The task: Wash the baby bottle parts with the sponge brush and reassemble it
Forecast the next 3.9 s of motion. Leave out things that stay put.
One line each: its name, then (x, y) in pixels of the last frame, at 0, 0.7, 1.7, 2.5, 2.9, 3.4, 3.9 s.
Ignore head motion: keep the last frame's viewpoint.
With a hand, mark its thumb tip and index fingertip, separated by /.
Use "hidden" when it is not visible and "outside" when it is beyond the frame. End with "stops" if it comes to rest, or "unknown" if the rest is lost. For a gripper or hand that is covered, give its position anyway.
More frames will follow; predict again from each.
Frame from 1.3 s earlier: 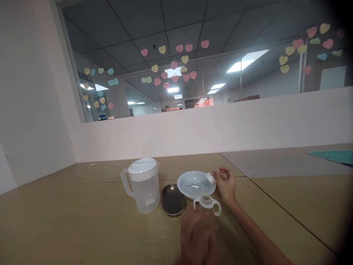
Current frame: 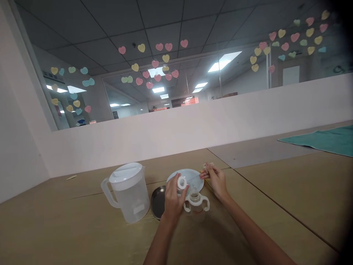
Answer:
clear plastic pitcher with white lid: (130, 193) (130, 193) (132, 186) (151, 183) (147, 180) (163, 183) (143, 181)
white bottle collar ring: (181, 183) (173, 190) hidden hidden hidden hidden hidden
weighted bottle straw: (197, 175) (191, 186) hidden hidden hidden hidden hidden
left hand: (185, 187)/(180, 175) (180, 189)/(179, 187) (145, 190)/(119, 195) (156, 193)/(148, 183) (157, 189)/(133, 186) (163, 198)/(145, 188) (153, 191)/(128, 190)
right hand: (205, 165)/(200, 169) (196, 183)/(196, 183) (197, 194)/(190, 195) (196, 194)/(192, 201) stops

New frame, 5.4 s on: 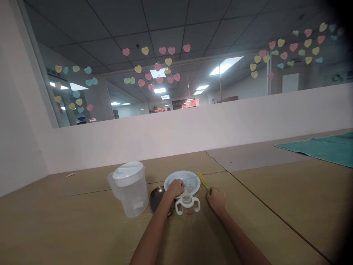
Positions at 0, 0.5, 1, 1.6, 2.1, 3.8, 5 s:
yellow sponge brush with green handle: (206, 188) (206, 186) (211, 182) (184, 183) (187, 186) (197, 180) (196, 184)
weighted bottle straw: hidden hidden (180, 182) (167, 185) (166, 186) hidden (155, 194)
right hand: (210, 192)/(210, 194) (210, 192)/(209, 193) (214, 189)/(212, 189) (196, 189)/(191, 184) (199, 190)/(195, 188) (208, 187)/(205, 184) (209, 191)/(202, 185)

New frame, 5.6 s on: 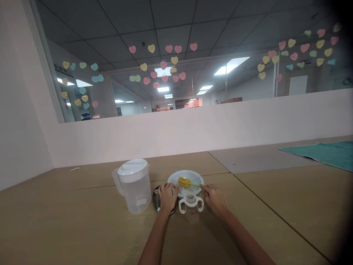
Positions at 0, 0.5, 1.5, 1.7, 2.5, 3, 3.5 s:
clear bottle cap: (176, 188) (173, 185) (172, 187) (169, 185) (162, 187) (164, 192) (161, 191)
left hand: (178, 187)/(178, 189) (174, 187)/(176, 179) (177, 187)/(171, 175) (173, 183)/(170, 177) (165, 186)/(160, 179) (164, 195)/(164, 183) (163, 189)/(166, 189)
right hand: (208, 190)/(200, 185) (210, 190)/(202, 186) (209, 191)/(202, 188) (207, 193)/(200, 190) (212, 187)/(207, 183) stops

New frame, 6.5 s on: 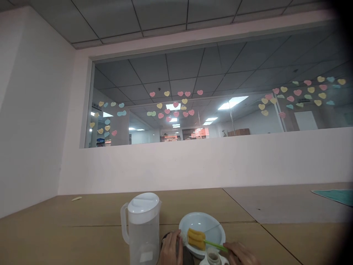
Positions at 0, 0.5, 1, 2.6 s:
yellow sponge brush with green handle: hidden hidden (211, 236) (223, 226)
white bottle collar ring: (202, 243) (202, 243) (202, 243) (182, 235)
left hand: (179, 239)/(181, 232) (181, 238)/(181, 231) (177, 243)/(177, 247) (183, 241)/(184, 241)

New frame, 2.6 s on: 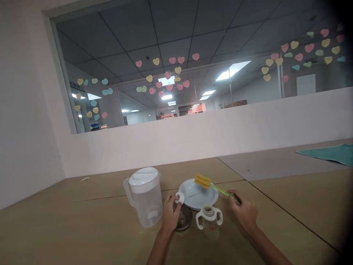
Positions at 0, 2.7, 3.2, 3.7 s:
white bottle collar ring: (180, 197) (181, 218) stops

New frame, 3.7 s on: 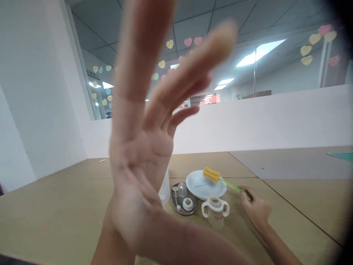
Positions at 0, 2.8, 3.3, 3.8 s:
baby bottle with white handles: (216, 212) (190, 171) (201, 180) (186, 172)
yellow sponge brush with green handle: (225, 182) hidden hidden (239, 174)

